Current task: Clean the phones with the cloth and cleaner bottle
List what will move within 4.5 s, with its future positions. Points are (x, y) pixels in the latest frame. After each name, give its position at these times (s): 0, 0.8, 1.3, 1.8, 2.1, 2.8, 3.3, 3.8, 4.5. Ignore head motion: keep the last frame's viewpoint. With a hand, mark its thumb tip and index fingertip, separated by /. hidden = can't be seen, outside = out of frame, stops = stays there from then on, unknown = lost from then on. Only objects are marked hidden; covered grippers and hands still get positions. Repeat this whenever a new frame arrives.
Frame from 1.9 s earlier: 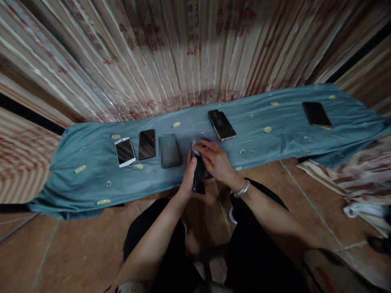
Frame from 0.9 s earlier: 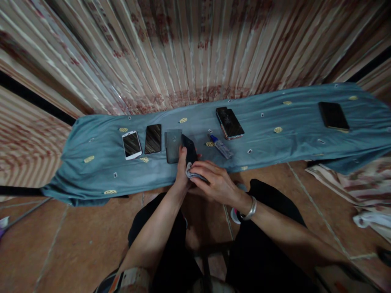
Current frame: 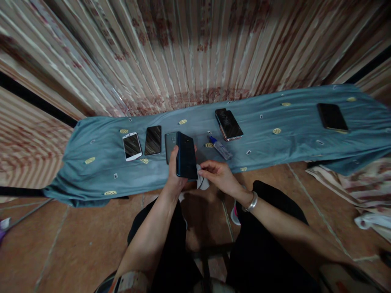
dark blue smartphone: (186, 156) (200, 161) (202, 165) (204, 169) (206, 175) (206, 177) (204, 170) (208, 170) (207, 163)
small grey cleaning cloth: (202, 177) (210, 162) (212, 158) (213, 152) (208, 149) (204, 152) (211, 150) (214, 147) (215, 147)
left hand: (176, 145)/(189, 145) (197, 151)/(202, 151) (201, 155)/(198, 149) (205, 158)/(203, 151) (206, 160)/(207, 155) (209, 161)/(202, 153) (207, 158)/(200, 149) (209, 156)/(212, 154) (205, 149)/(208, 148)
right hand: (197, 173)/(198, 170) (206, 155)/(207, 156) (208, 153)/(208, 153) (209, 145)/(207, 147) (207, 146)/(202, 146) (208, 155)/(198, 154) (211, 148)/(207, 146) (215, 146)/(210, 144) (217, 148)/(209, 143)

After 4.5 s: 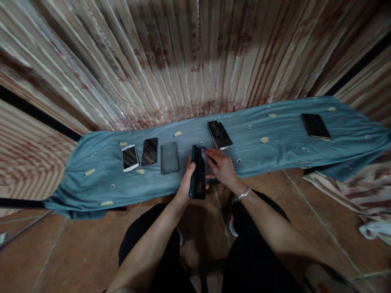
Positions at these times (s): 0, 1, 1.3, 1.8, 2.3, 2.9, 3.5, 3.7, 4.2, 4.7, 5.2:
dark blue smartphone: (198, 173) (197, 174) (198, 175) (193, 172) (194, 172) (200, 177) (197, 179) (198, 180) (200, 178) (198, 175) (195, 173)
small grey cleaning cloth: (205, 157) (199, 161) (200, 160) (197, 162) (200, 163) (204, 159) (195, 160) (197, 162) (206, 159) (205, 161) (204, 163)
left hand: (195, 159)/(200, 157) (196, 162)/(195, 156) (197, 164)/(196, 158) (190, 161)/(194, 157) (191, 161)/(195, 158) (200, 165)/(199, 160) (199, 164)/(196, 157) (200, 166)/(199, 159) (203, 167)/(196, 158) (201, 166)/(191, 156) (195, 163)/(186, 154)
right hand: (207, 158)/(200, 154) (202, 164)/(194, 159) (202, 163)/(195, 157) (200, 167)/(193, 163) (203, 165)/(195, 163) (207, 160)/(199, 155) (202, 169)/(191, 162) (202, 168)/(192, 161) (207, 157)/(199, 153) (203, 155)/(199, 156) (201, 158)/(200, 160)

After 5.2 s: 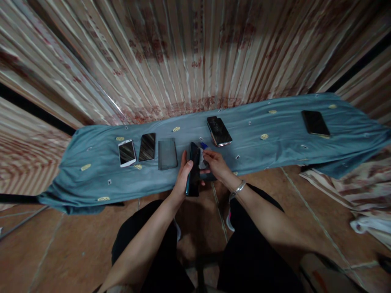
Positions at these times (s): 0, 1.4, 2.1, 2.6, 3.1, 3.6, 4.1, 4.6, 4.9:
dark blue smartphone: (194, 169) (191, 169) (186, 167) (191, 159) (198, 156) (221, 139) (223, 133) (222, 131) (222, 130)
small grey cleaning cloth: (202, 160) (200, 169) (191, 181) (199, 174) (211, 157) (236, 144) (237, 137) (235, 134) (235, 133)
left hand: (194, 159)/(185, 150) (190, 157)/(196, 163) (187, 156)/(191, 157) (194, 155)/(185, 148) (189, 146)/(184, 142) (216, 153)/(209, 144) (228, 147)/(222, 141) (225, 144)/(221, 137) (223, 143)/(219, 136)
right hand: (200, 154)/(199, 157) (201, 166)/(198, 171) (194, 181)/(188, 181) (192, 183)/(192, 167) (207, 165)/(205, 158) (233, 144)/(233, 141) (233, 137)/(233, 135) (232, 134)/(231, 132) (231, 133)/(231, 131)

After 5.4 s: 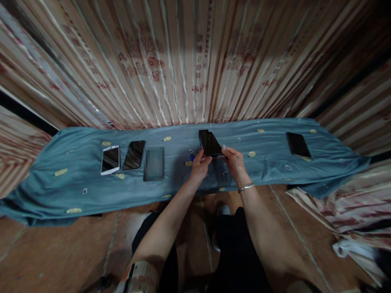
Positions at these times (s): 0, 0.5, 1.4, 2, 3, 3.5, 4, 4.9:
dark blue smartphone: (211, 145) (191, 145) (158, 163) (169, 175) (165, 189) (162, 178) (152, 166) (148, 162)
small grey cleaning cloth: (224, 149) (203, 148) (154, 166) (169, 157) (138, 176) (153, 158) (144, 172) (116, 176)
left hand: (211, 157)/(209, 150) (182, 153)/(183, 153) (153, 170)/(154, 168) (163, 183)/(165, 177) (161, 188)/(164, 186) (153, 183)/(156, 178) (142, 175)/(145, 170) (146, 169)/(142, 168)
right hand: (220, 149)/(221, 147) (203, 150)/(205, 146) (168, 164)/(168, 161) (179, 157)/(175, 154) (166, 175)/(156, 176) (175, 158)/(171, 155) (164, 166)/(164, 166) (161, 176)/(150, 169)

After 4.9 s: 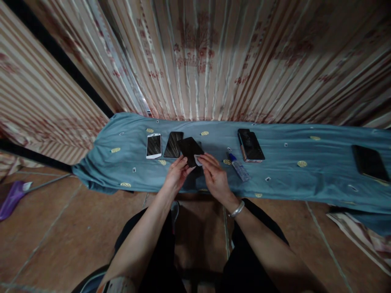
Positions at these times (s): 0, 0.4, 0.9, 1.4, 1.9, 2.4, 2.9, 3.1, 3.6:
dark blue smartphone: (191, 151) (194, 154) (198, 157) (196, 158) (193, 157) (195, 155) (194, 155) (194, 155) (195, 152)
small grey cleaning cloth: (198, 160) (189, 172) (217, 162) stops
right hand: (204, 167)/(194, 159) (198, 178)/(185, 170) (216, 166)/(211, 161) (204, 166)/(205, 163) (200, 164)/(201, 163) (199, 165)/(198, 162) (203, 167)/(201, 161) (206, 165)/(202, 162) (203, 160)/(202, 155)

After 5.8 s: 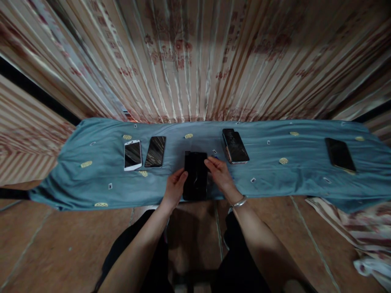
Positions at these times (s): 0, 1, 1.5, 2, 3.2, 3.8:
dark blue smartphone: (195, 176) (182, 165) (186, 165) (195, 159) (188, 174) (223, 151)
clear phone case: (195, 176) (181, 166) (186, 165) (195, 160) (188, 175) (224, 152)
left hand: (191, 172)/(192, 173) (177, 163)/(174, 168) (180, 164)/(179, 161) (192, 178)/(192, 166) (180, 168)/(175, 156) (219, 173)/(216, 160)

